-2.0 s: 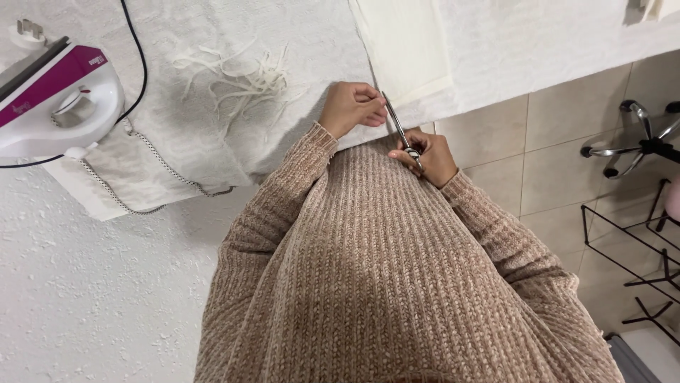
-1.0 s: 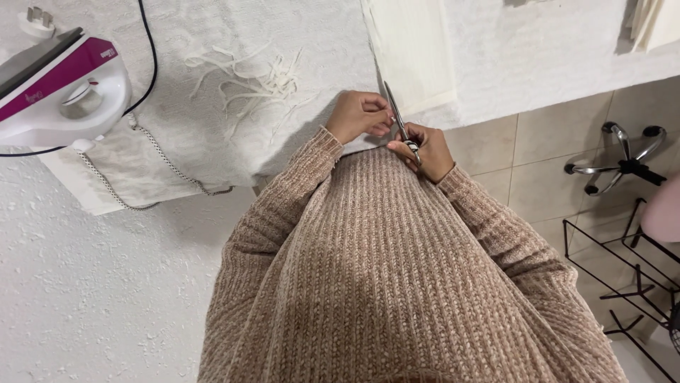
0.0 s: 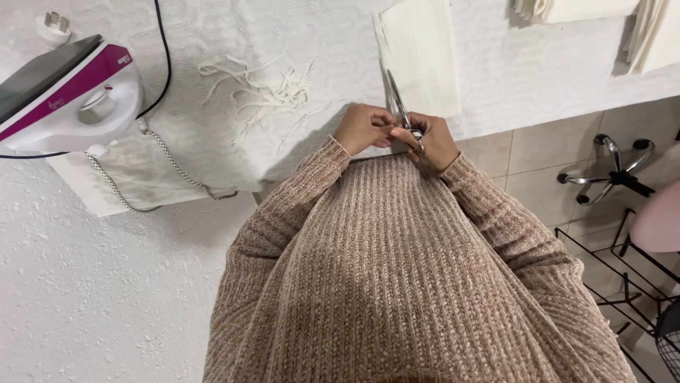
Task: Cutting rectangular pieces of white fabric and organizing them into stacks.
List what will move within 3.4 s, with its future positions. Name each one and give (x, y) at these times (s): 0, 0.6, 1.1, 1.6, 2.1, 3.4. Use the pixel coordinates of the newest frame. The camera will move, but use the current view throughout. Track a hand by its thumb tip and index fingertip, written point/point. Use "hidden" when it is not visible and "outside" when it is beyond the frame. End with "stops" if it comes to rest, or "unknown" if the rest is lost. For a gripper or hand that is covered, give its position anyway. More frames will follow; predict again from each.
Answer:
metal scissors: (404, 114) (405, 103) (406, 89) (403, 75) (401, 58) (380, 103)
white fabric rectangle: (420, 59) (423, 57) (425, 56) (426, 53) (429, 53) outside
thin white fabric strip: (387, 85) (389, 80) (390, 76) (392, 73) (394, 76) (335, 78)
left hand: (391, 129)/(392, 124) (393, 130)/(394, 125) (396, 131)/(395, 126) (396, 129)/(396, 124) (398, 131)/(397, 128) (306, 49)/(317, 13)
right hand: (391, 130)/(401, 135) (392, 119)/(401, 125) (392, 106)/(400, 110) (389, 93)/(398, 97) (388, 76)/(397, 83) (373, 126)/(374, 109)

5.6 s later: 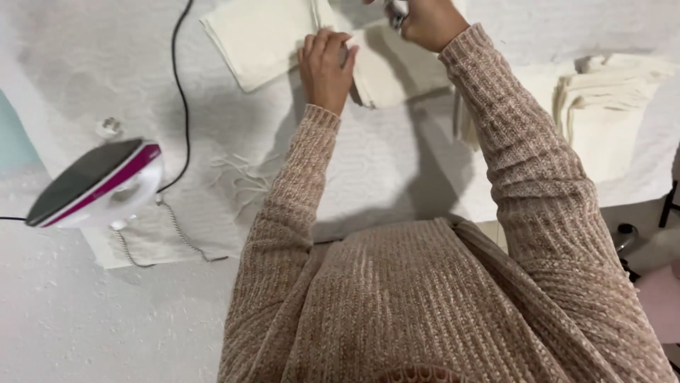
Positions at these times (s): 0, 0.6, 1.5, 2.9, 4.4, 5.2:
metal scissors: (396, 11) (444, 85) (424, 207) (385, 271) (380, 262) (375, 251)
white fabric rectangle: (398, 64) (380, 117) (381, 211) (358, 199) (382, 203) (383, 194)
left hand: (357, 47)/(348, 37) (323, 135)/(322, 130) (353, 215)/(343, 207) (348, 249)/(347, 246) (369, 250)/(368, 247) (368, 251)/(368, 246)
right hand: (393, 16)/outside (438, 97)/(439, 81) (418, 223)/(431, 212) (377, 294)/(382, 282) (370, 280)/(382, 282) (365, 268)/(377, 271)

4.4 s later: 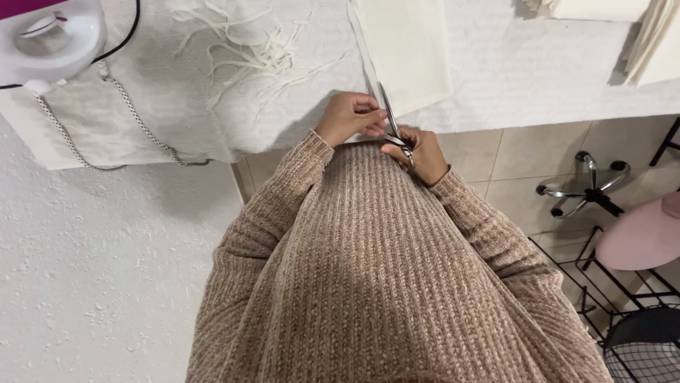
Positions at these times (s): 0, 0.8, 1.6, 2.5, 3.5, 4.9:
metal scissors: (394, 126) (392, 107) (388, 93) (379, 70) (373, 51) (501, 16)
white fabric rectangle: (404, 51) (404, 43) (406, 40) (407, 36) (409, 37) outside
left hand: (380, 112)/(379, 110) (378, 116)/(377, 112) (381, 117)/(379, 115) (378, 121)/(378, 117) (373, 125)/(373, 122) outside
right hand: (379, 147)/(393, 152) (377, 129)/(391, 134) (376, 111)/(391, 118) (366, 92)/(384, 101) (358, 75)/(379, 79) (493, 25)/(504, 18)

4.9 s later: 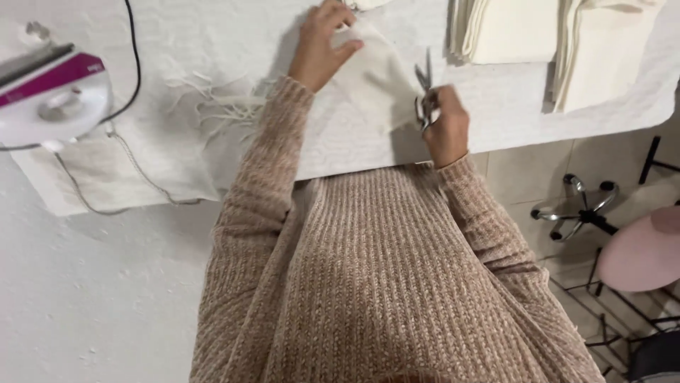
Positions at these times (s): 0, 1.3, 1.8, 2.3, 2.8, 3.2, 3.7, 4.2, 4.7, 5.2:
metal scissors: (426, 94) (368, 197) (360, 195) (360, 193) (359, 191) (357, 190) (354, 179) (349, 172) (350, 164) (348, 156)
white fabric rectangle: (374, 77) (370, 127) (378, 128) (377, 129) (378, 128) (378, 128) (380, 124) (380, 126) (384, 126) (386, 129)
left hand: (360, 45)/(352, 32) (340, 172)/(330, 166) (343, 174)/(341, 171) (344, 175)/(343, 172) (344, 178)/(345, 175) (343, 181)/(346, 176) (343, 181)/(348, 178) (343, 178)/(345, 181) (347, 179)/(349, 178) (347, 183)/(347, 188)
right hand: (422, 100)/(428, 96) (364, 221)/(372, 215) (349, 215)/(358, 213) (351, 216)/(362, 214) (348, 210)/(360, 212) (345, 206)/(358, 210) (343, 192)/(357, 199) (337, 191)/(353, 197) (343, 180)/(358, 187) (337, 169)/(353, 179)

